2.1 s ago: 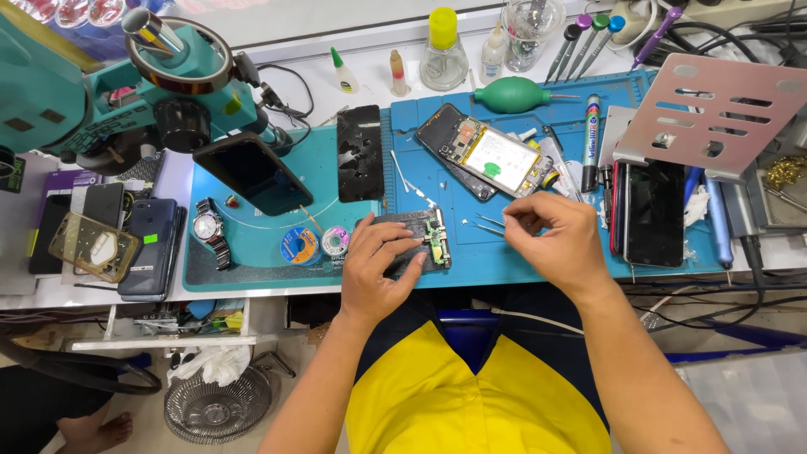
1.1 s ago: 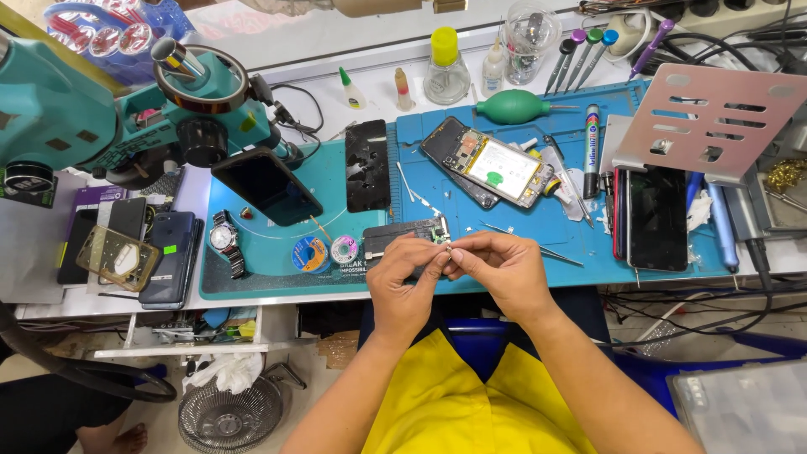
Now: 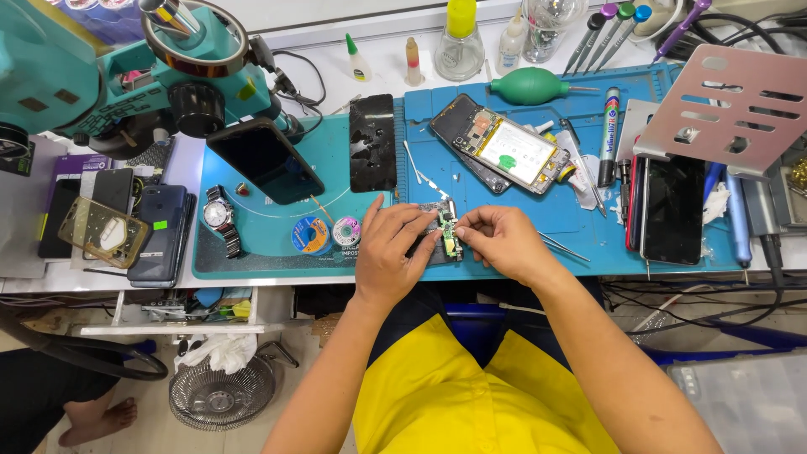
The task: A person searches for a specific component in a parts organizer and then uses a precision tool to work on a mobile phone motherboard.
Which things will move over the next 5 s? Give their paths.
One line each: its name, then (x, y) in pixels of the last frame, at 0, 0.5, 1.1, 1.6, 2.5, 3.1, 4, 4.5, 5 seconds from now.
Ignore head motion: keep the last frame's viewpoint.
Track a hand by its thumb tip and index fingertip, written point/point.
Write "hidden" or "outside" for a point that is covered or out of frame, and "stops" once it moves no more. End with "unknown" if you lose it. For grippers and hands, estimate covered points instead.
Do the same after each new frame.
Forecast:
black corded soldering iron: hidden hidden hidden hidden hidden hidden outside (780, 206) (652, 223)
left hand: (441, 231)/(437, 211) (441, 231)/(437, 211) (442, 232)/(437, 213) (439, 232)/(438, 221) (464, 255)/(453, 235) (443, 273)/(435, 214) (367, 257)/(368, 237) (368, 243)/(372, 225) (420, 238)/(423, 227)
right hand: (460, 233)/(457, 233) (461, 231)/(457, 232) (462, 234)/(461, 231) (478, 232)/(475, 236) (520, 229)/(527, 223) (532, 229)/(529, 221) outside unknown

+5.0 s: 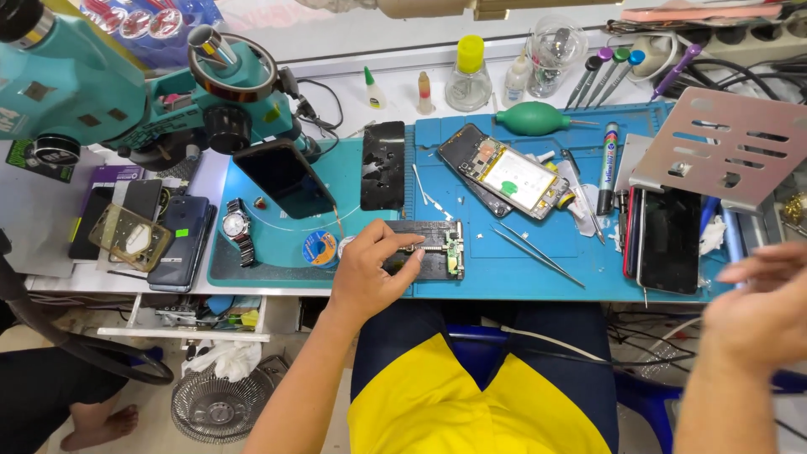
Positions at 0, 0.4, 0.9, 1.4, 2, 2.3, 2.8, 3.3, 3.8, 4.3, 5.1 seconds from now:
black PCB holder with green circuit board: (422, 250) (429, 247) (430, 243) (432, 245) (425, 247) (428, 244) (435, 236) (453, 210) (464, 208) (466, 210) (464, 217)
black corded soldering iron: (641, 242) (570, 250) (551, 239) (523, 272) (522, 273) (515, 268) (516, 266) (575, 246) (587, 237) (581, 238) (578, 250)
left hand: (419, 248)/(422, 238) (423, 240)/(436, 233) (438, 243)/(439, 241) (436, 282)/(433, 216) (426, 275)/(411, 234) (436, 272)/(408, 234) (450, 266)/(410, 228) (461, 241)/(427, 203) (475, 239)/(438, 204) (476, 237)/(445, 209) (479, 243)/(438, 231)
right hand: (802, 257)/(773, 251) (530, 232)/(521, 231) (508, 229)/(502, 235) (486, 250)/(488, 238) (474, 253)/(483, 237) (459, 261)/(484, 230) (468, 257)/(494, 226) (514, 215)/(552, 193) (518, 205)/(559, 193) (514, 207)/(553, 194) (515, 216)/(552, 205)

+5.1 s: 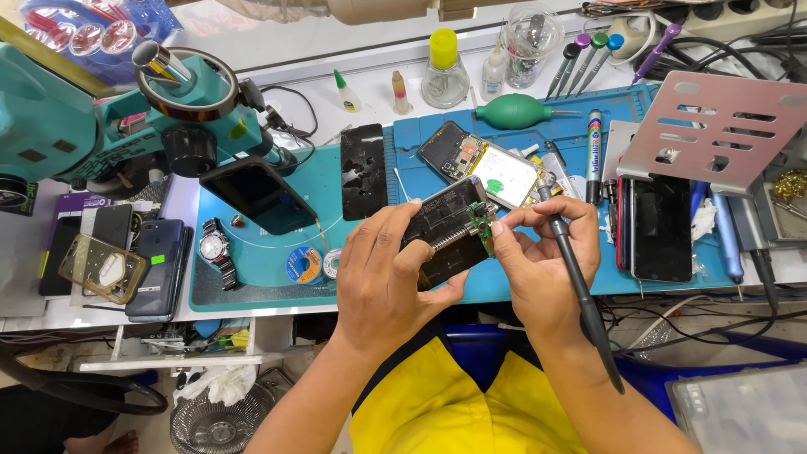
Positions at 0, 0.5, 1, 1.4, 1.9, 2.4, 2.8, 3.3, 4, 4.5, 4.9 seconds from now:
black PCB holder with green circuit board: (448, 232) (443, 236) (440, 244) (425, 250) (418, 252) stops
black corded soldering iron: (569, 259) (561, 264) (557, 267) (556, 277) (543, 285) (545, 283) (545, 283) (547, 282) (545, 282) (500, 274) (504, 268)
pink and white solder wire spool: (332, 262) (332, 262) (332, 262) (332, 262) (332, 262) (332, 262) (328, 264) (323, 267) (337, 274) (348, 279) (349, 279)
left hand: (465, 259)/(421, 253) (461, 266)/(421, 258) (451, 275)/(408, 243) (427, 286)/(401, 240) (423, 293)/(404, 230) (329, 274)/(344, 255) (336, 266)/(346, 263) (340, 248)/(339, 234) (400, 238)/(405, 219) (373, 250)/(375, 246) (376, 253)/(378, 250)
right hand: (501, 226)/(539, 212) (492, 229)/(526, 211) (496, 228)/(525, 214) (521, 248)/(534, 245) (516, 250)/(519, 250) (520, 253)/(521, 258) (522, 252)/(524, 257) (524, 252)/(526, 257) (521, 252)/(524, 253) (447, 254)/(469, 235) (453, 239)/(473, 228)

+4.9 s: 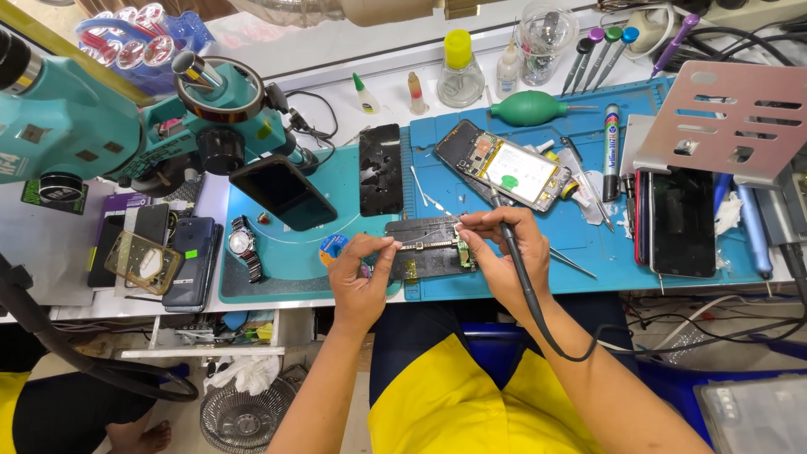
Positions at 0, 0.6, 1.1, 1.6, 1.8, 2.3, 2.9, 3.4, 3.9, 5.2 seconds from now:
black corded soldering iron: (517, 259) (525, 265) (560, 265) (549, 274) stops
left hand: (392, 245)/(393, 242) (452, 247)/(453, 246) (453, 255)/(449, 263) stops
right hand: (466, 230)/(486, 220) (472, 241)/(494, 238) (529, 244)/(515, 228) (503, 255)/(503, 256) stops

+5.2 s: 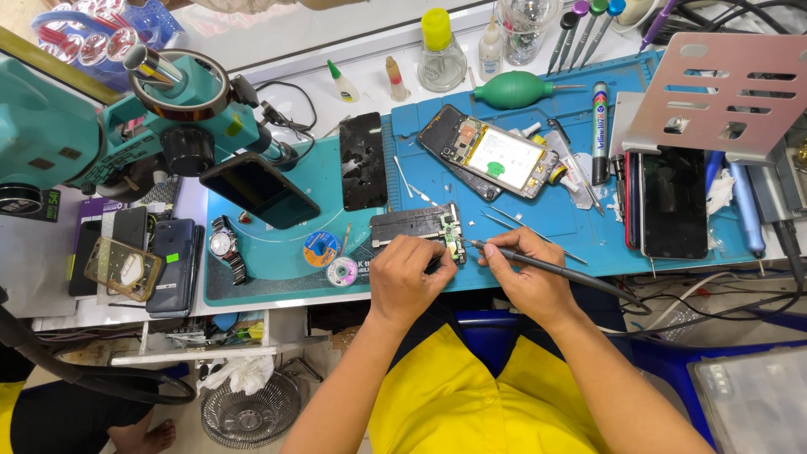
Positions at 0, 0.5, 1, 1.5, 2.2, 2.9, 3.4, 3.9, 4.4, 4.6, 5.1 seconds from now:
black corded soldering iron: (537, 264) (537, 263) (536, 263) (536, 263) (546, 245) (541, 220) (542, 220) (542, 221) (557, 233) (641, 261) outside
left hand: (443, 248)/(441, 255) (442, 248)/(439, 255) (441, 247)/(440, 255) (442, 248)/(440, 255) (443, 241)/(441, 244) (442, 238)/(439, 238) (443, 240)/(440, 240) (443, 238)/(441, 240) (444, 240)/(440, 240) (430, 254)/(425, 247) (418, 261)/(411, 251)
right hand: (486, 247)/(486, 245) (486, 247)/(486, 244) (484, 247)/(485, 244) (484, 247)/(484, 245) (497, 228)/(496, 220) (494, 215)/(491, 225) (493, 217)/(490, 227) (490, 218)/(488, 226) (500, 222)/(499, 224) (570, 242)/(581, 228) outside

